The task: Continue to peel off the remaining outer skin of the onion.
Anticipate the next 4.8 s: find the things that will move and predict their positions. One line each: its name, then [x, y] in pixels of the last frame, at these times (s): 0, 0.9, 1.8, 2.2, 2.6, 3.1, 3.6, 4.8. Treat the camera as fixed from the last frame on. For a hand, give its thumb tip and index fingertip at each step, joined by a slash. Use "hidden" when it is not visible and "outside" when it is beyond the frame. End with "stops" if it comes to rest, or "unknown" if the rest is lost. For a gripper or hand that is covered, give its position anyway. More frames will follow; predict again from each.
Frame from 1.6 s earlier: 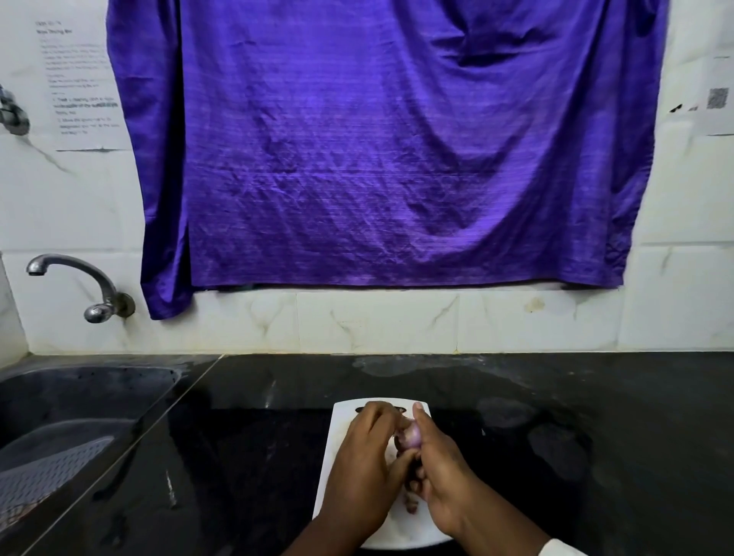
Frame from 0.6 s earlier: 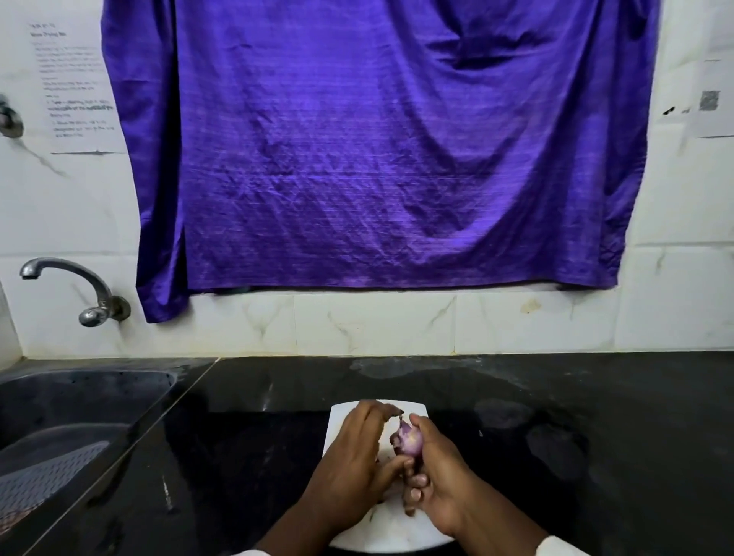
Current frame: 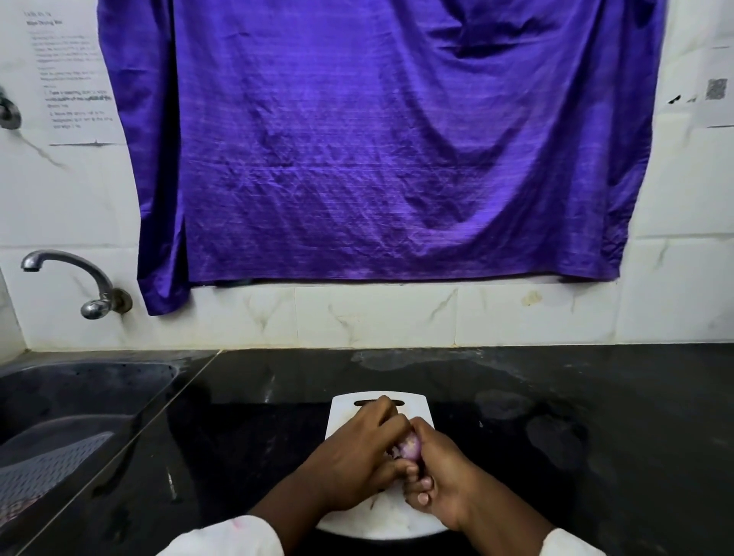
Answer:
small red onion: [407, 446] [409, 432] [412, 435] [412, 440] [409, 435] [409, 425] [404, 433] [407, 437]
left hand: [420, 459]/[402, 438] [399, 425]/[399, 433] [414, 450]/[406, 426] [411, 452]/[405, 433] [417, 449]/[404, 440] [406, 430]/[390, 429] [402, 425]/[409, 422] [401, 427]/[408, 432]
right hand: [407, 431]/[404, 454] [410, 404]/[404, 419] [411, 411]/[403, 440] [411, 419]/[399, 438] [413, 418]/[400, 436] [418, 409]/[397, 421] [409, 399]/[392, 420] [410, 409]/[394, 423]

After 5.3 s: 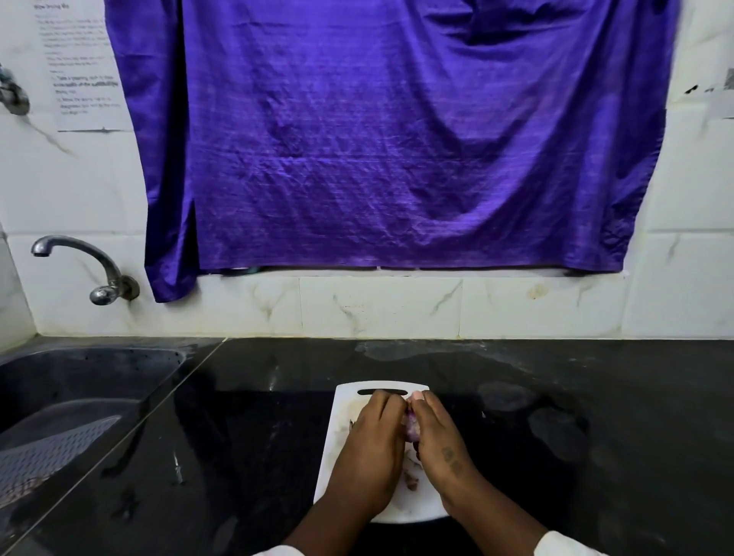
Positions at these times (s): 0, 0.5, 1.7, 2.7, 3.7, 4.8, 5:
left hand: [400, 428]/[412, 424] [402, 423]/[405, 430] [400, 421]/[400, 430] [395, 418]/[393, 423] [394, 454]/[403, 424] [403, 439]/[400, 405] [405, 443]/[412, 412]
right hand: [414, 398]/[398, 405] [410, 402]/[393, 410] [410, 403]/[399, 419] [399, 399]/[400, 422] [411, 404]/[391, 427] [418, 403]/[403, 421] [415, 399]/[401, 416]

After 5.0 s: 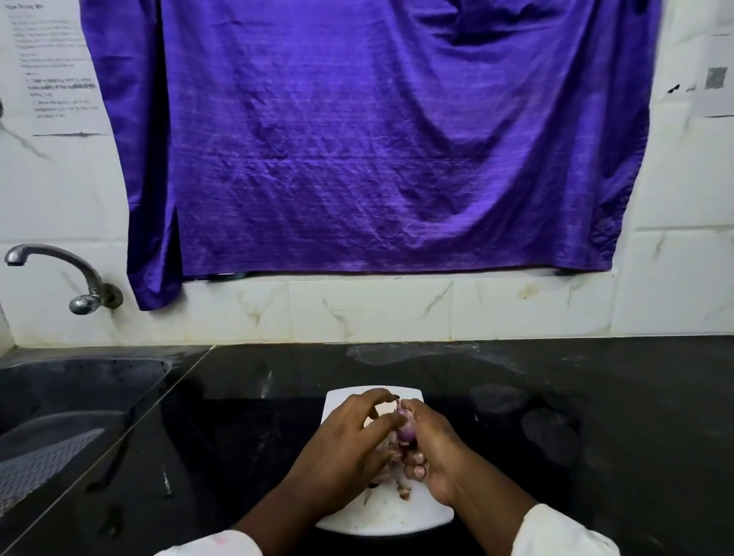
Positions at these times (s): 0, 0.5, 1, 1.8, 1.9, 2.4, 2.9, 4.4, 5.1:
small red onion: [405, 426] [401, 432] [408, 411] [395, 429] [396, 430] [396, 427] [394, 427] [399, 432] [408, 408]
left hand: [397, 451]/[403, 419] [405, 440]/[394, 435] [385, 428]/[380, 426] [395, 417]/[393, 430] [399, 416]/[394, 430] [389, 412]/[390, 417] [386, 422]/[381, 430] [399, 440]/[397, 423] [391, 433]/[383, 430]
right hand: [406, 405]/[392, 424] [407, 417]/[395, 430] [419, 402]/[400, 416] [392, 384]/[382, 413] [393, 387]/[384, 415] [398, 396]/[396, 419] [397, 402]/[398, 418] [405, 404]/[391, 431] [416, 376]/[400, 409]

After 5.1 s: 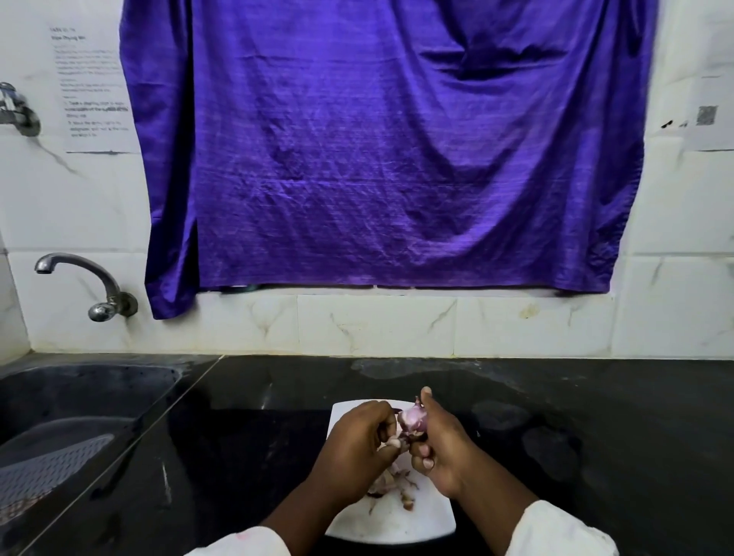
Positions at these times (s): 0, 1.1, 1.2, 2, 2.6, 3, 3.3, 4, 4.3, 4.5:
small red onion: [413, 421] [409, 436] [409, 439] [415, 437] [408, 432] [405, 442] [407, 447] [424, 425] [412, 422] [406, 431]
left hand: [396, 444]/[389, 440] [417, 445]/[408, 426] [413, 453]/[406, 431] [410, 444]/[406, 439] [397, 444]/[407, 416] [417, 459]/[414, 432] [420, 459]/[412, 442] [400, 450]/[393, 447] [417, 430]/[404, 413] [419, 438]/[414, 423]
right hand: [420, 390]/[405, 421] [414, 418]/[398, 433] [413, 422]/[398, 437] [414, 425]/[414, 434] [402, 403]/[391, 425] [407, 430]/[395, 433] [411, 438]/[398, 442] [421, 433]/[417, 430] [419, 400]/[397, 415] [415, 396]/[387, 418]

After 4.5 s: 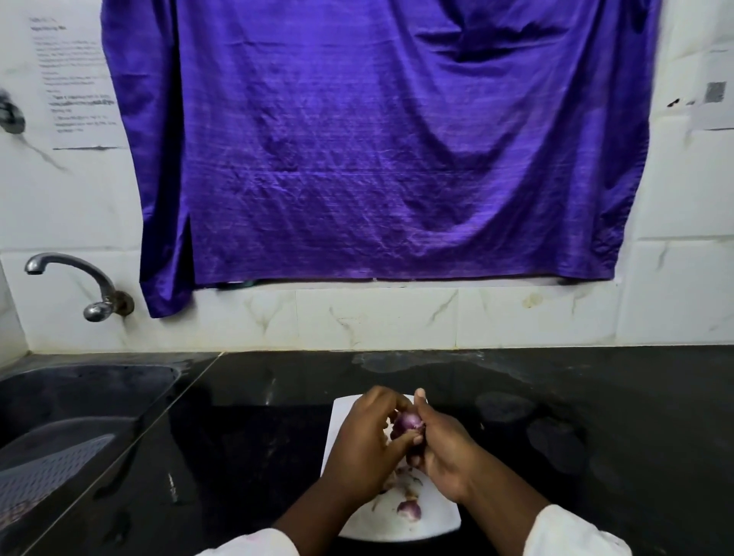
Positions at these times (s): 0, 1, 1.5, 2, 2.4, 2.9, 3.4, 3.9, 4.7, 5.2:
small red onion: [408, 426] [420, 413] [409, 425] [413, 436] [412, 408] [407, 416] [405, 425] [403, 421] [399, 425] [410, 418]
left hand: [422, 434]/[416, 419] [416, 429]/[400, 428] [421, 434]/[414, 416] [398, 439]/[407, 427] [407, 427]/[405, 397] [403, 439]/[413, 433] [418, 439]/[418, 412] [416, 434]/[417, 405] [414, 442]/[400, 416] [412, 423]/[405, 431]
right hand: [417, 390]/[388, 414] [419, 392]/[406, 407] [410, 396]/[389, 423] [410, 416]/[405, 437] [417, 388]/[395, 408] [414, 402]/[394, 416] [412, 392]/[386, 417] [415, 386]/[384, 414] [411, 408]/[387, 421] [416, 397]/[395, 423]

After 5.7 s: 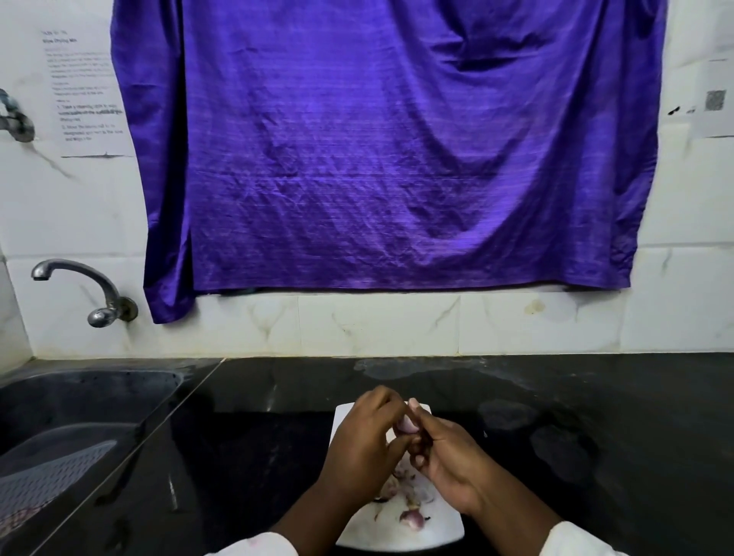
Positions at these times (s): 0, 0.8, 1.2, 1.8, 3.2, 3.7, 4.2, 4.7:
small red onion: [407, 423] [407, 436] [417, 427] [425, 419] [418, 447] [421, 448] [407, 435] [399, 427]
left hand: [414, 435]/[412, 430] [416, 449]/[407, 426] [413, 443]/[406, 443] [417, 446]/[419, 455] [394, 442]/[402, 448] [391, 445]/[400, 456] [384, 442]/[386, 445] [411, 444]/[404, 426]
right hand: [409, 404]/[394, 422] [413, 415]/[397, 433] [420, 404]/[397, 423] [421, 401]/[413, 415] [414, 427]/[424, 440] [411, 431]/[418, 443] [400, 410]/[402, 428] [395, 416]/[394, 403]

